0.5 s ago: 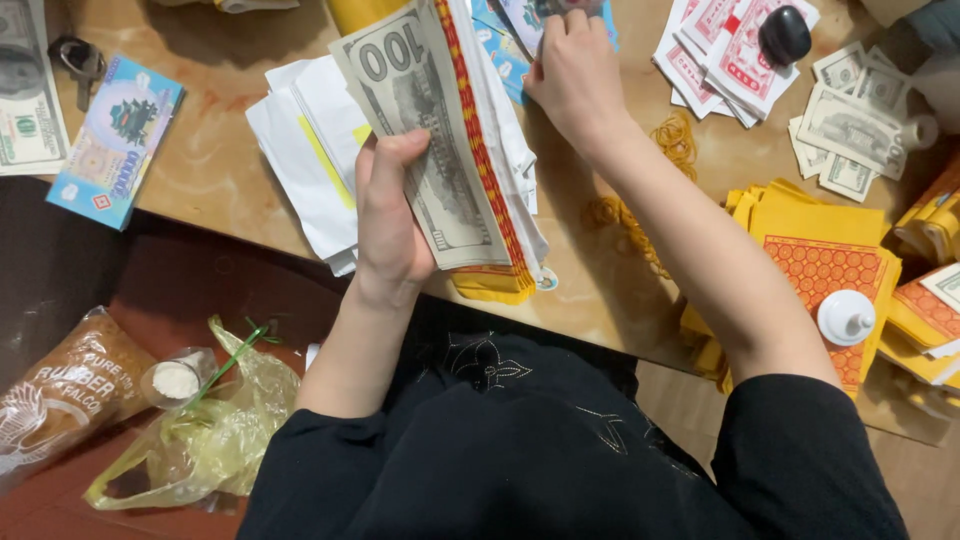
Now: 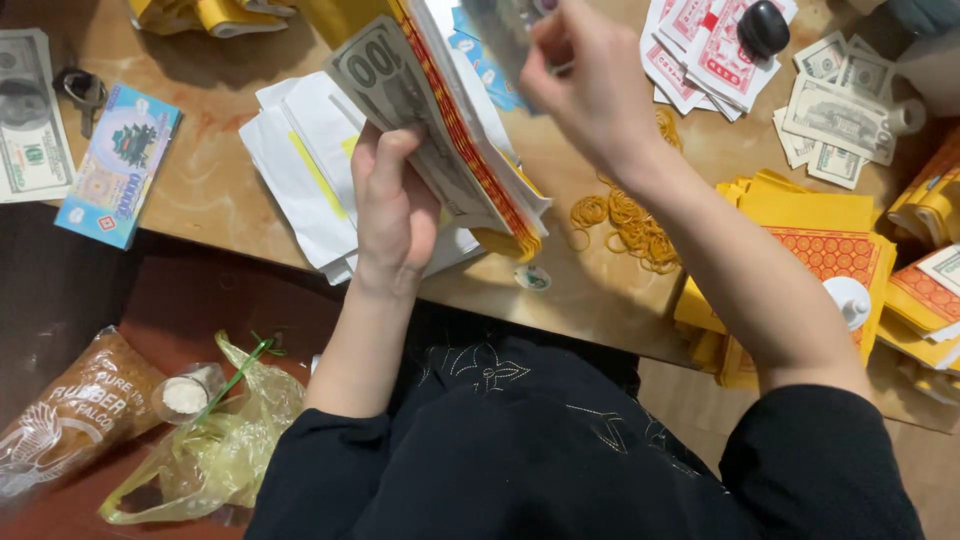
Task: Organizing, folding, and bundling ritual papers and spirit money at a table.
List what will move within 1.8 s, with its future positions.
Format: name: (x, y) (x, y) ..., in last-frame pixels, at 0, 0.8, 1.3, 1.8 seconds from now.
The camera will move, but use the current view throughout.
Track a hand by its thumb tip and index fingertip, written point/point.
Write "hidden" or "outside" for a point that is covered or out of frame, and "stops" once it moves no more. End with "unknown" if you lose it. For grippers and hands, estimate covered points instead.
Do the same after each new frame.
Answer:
stack of yellow ritual papers with $100 spirit note: (435, 127) (523, 147) (540, 161) (531, 162)
left hand: (407, 130)/(412, 86) (511, 169)/(513, 123) (538, 177)/(530, 119) (525, 180)/(517, 125)
right hand: (539, 57)/(548, 46) (563, 186)/(587, 113) unknown

